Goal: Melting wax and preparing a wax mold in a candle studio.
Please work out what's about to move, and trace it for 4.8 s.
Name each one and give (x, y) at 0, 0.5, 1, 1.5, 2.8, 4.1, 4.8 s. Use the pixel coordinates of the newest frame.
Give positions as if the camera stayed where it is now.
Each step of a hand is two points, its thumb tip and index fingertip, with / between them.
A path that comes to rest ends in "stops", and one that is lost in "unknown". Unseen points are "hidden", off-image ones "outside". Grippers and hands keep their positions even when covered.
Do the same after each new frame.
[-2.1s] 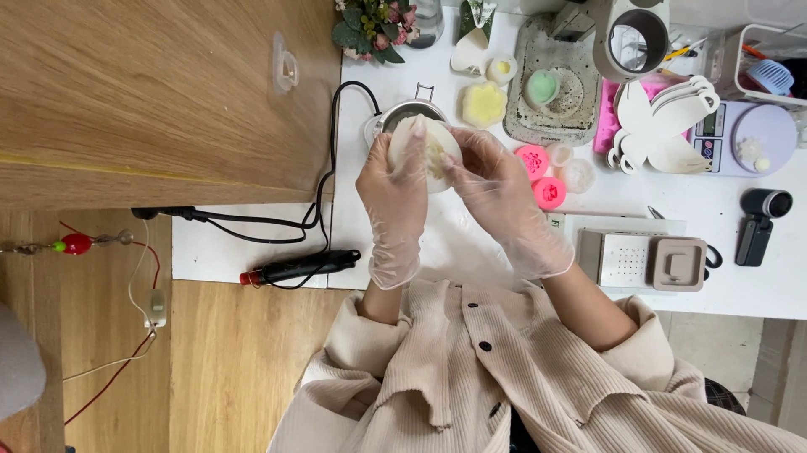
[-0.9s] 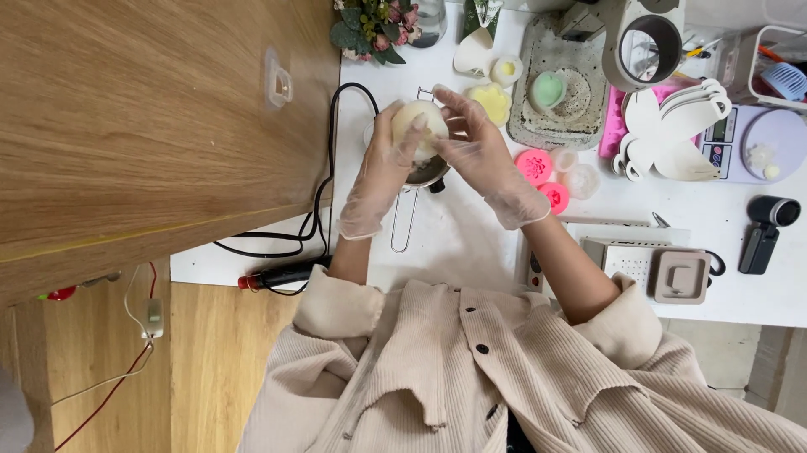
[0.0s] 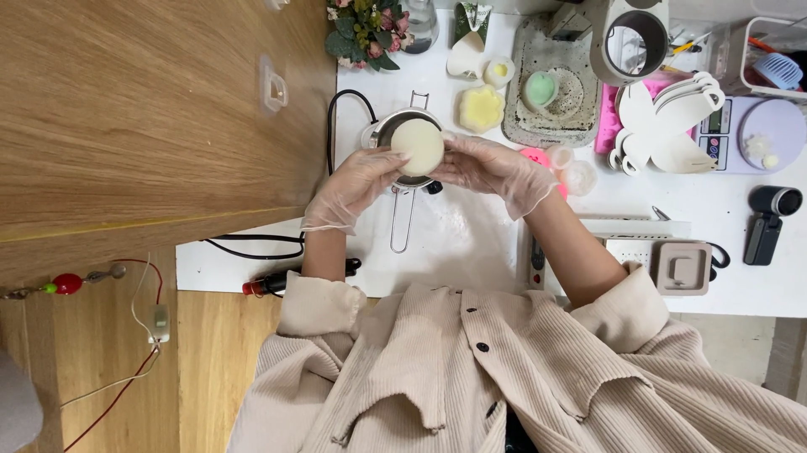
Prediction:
left hand: (399, 153)/(410, 148) (391, 151)/(410, 141) (408, 155)/(401, 151) (405, 153)/(391, 145) (396, 154)/(395, 134) (406, 155)/(418, 121) (432, 167)/(429, 140)
right hand: (446, 136)/(426, 147) (446, 129)/(420, 128) (429, 149)/(426, 142) (416, 150)/(422, 140) (422, 148)/(431, 116) (431, 137)/(425, 123) (436, 134)/(428, 121)

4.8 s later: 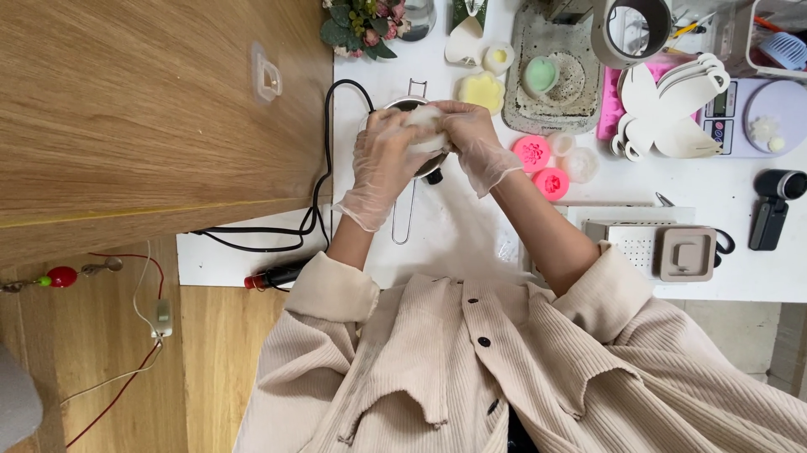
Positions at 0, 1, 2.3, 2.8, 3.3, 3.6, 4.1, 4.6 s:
round white silicone mold: (426, 128) (402, 129) (392, 128) (400, 118) (414, 125) (413, 130) (409, 137) (408, 139)
yellow sculpting tool with white tips: (683, 29) (683, 29) hidden (731, 12) (627, 76) (522, 140) (464, 162) (470, 156)
left hand: (432, 154)/(429, 128) (405, 142)/(399, 133) (394, 124)/(382, 131) (401, 114)/(390, 120) (410, 119)/(404, 120) (406, 124)/(403, 125) (402, 133)/(399, 131) (404, 134)/(402, 135)
right hand: (436, 121)/(429, 109) (434, 104)/(420, 93) (675, 32)/(665, 33) (748, 16)/(749, 10) unknown

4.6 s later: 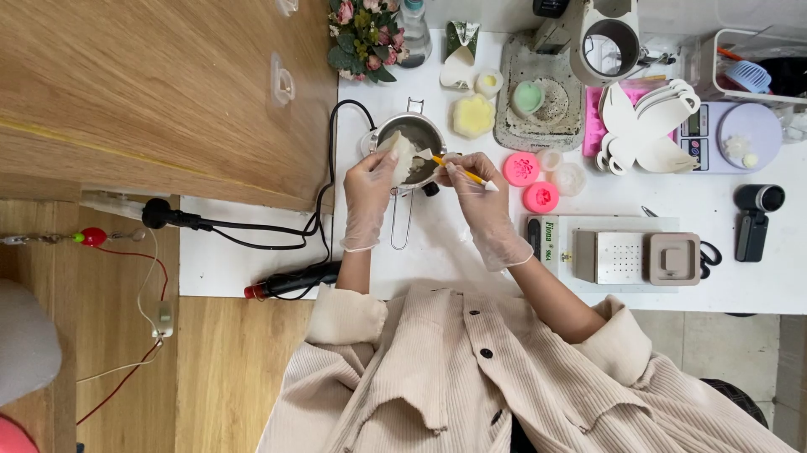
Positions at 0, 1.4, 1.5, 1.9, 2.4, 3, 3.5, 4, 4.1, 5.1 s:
yellow sculpting tool with white tips: (456, 170) (453, 170) (452, 169) (445, 178) (456, 166) (465, 152) (465, 156) (454, 163) stops
right hand: (450, 166)/(449, 166) (444, 168)/(441, 163) (442, 169)/(440, 164) (437, 180)/(435, 169) (446, 170)/(446, 163) (455, 148)/(452, 153) (452, 153)/(454, 165) (443, 162)/(447, 167) stops

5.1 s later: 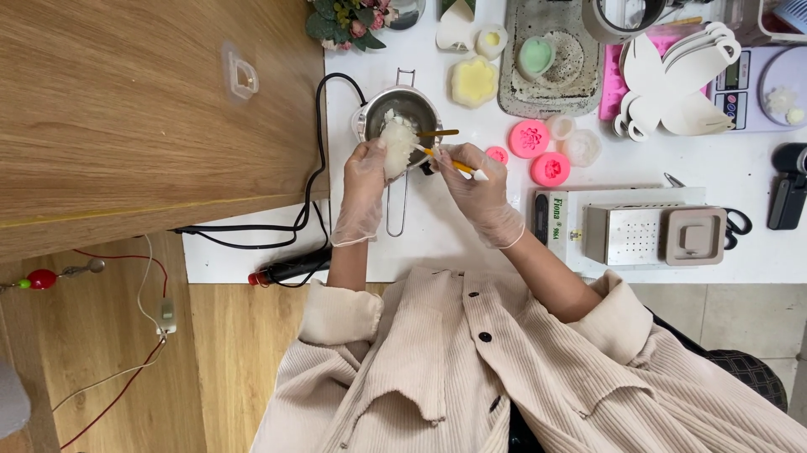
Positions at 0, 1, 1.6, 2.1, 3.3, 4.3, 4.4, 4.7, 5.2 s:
yellow sculpting tool with white tips: (449, 161) (452, 157) (459, 151) (455, 154) (467, 147) (461, 140) (449, 147) (423, 152) (417, 142)
right hand: (442, 153)/(446, 157) (445, 146)/(449, 156) (451, 140)/(455, 152) (448, 141)/(453, 155) (458, 132)/(466, 152) (450, 133)/(450, 131) (436, 140)/(433, 124) (418, 160)/(406, 133) (414, 155)/(398, 131)

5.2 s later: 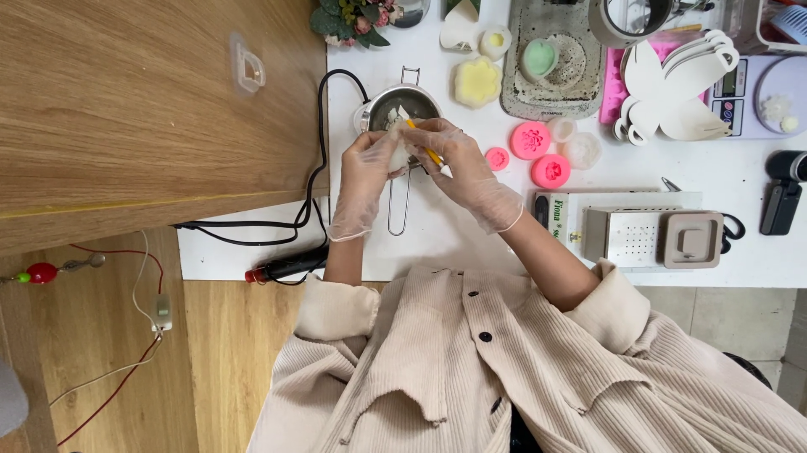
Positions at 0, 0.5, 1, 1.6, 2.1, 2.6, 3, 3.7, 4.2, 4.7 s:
yellow sculpting tool with white tips: (422, 141) (460, 160) (461, 160) (461, 171) (461, 163) (460, 163) (450, 167) stops
left hand: (399, 131)/(399, 141) (385, 128)/(391, 134) (387, 127)/(392, 127) (378, 125)/(390, 128) (376, 131)/(395, 132) stops
right hand: (420, 154)/(404, 129) (441, 154)/(432, 141) (447, 158)/(439, 143) (448, 168)/(442, 151) (447, 160)/(441, 141) (443, 164)/(437, 144) stops

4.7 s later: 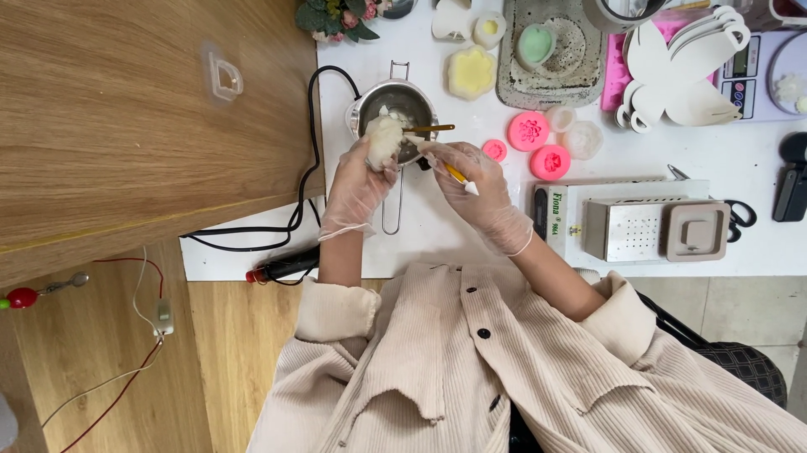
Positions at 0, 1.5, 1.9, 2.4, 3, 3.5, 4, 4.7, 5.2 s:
round white silicone mold: (383, 141) (397, 131) (390, 142) (376, 145) (383, 134) (392, 133) (398, 136) (389, 142) (391, 136)
yellow sculpting tool with white tips: (445, 166) (447, 129) (416, 153) (467, 144) (448, 156) (447, 143) (466, 125) (467, 137) (451, 120)
left hand: (366, 134)/(386, 136) (381, 132)/(375, 118) (385, 123)/(390, 122) (351, 119)/(397, 119) (370, 107)/(389, 107) (389, 102)/(395, 109) (394, 122)/(408, 118) (382, 130)/(401, 124) (385, 118)/(402, 121)
right hand: (434, 166)/(425, 145) (412, 141)/(426, 131) (400, 166)/(409, 142) (449, 131)/(448, 122) (433, 161)/(422, 145) (428, 148)/(420, 130) (443, 130)/(435, 122) (445, 138)/(436, 134) (436, 120)/(426, 124)

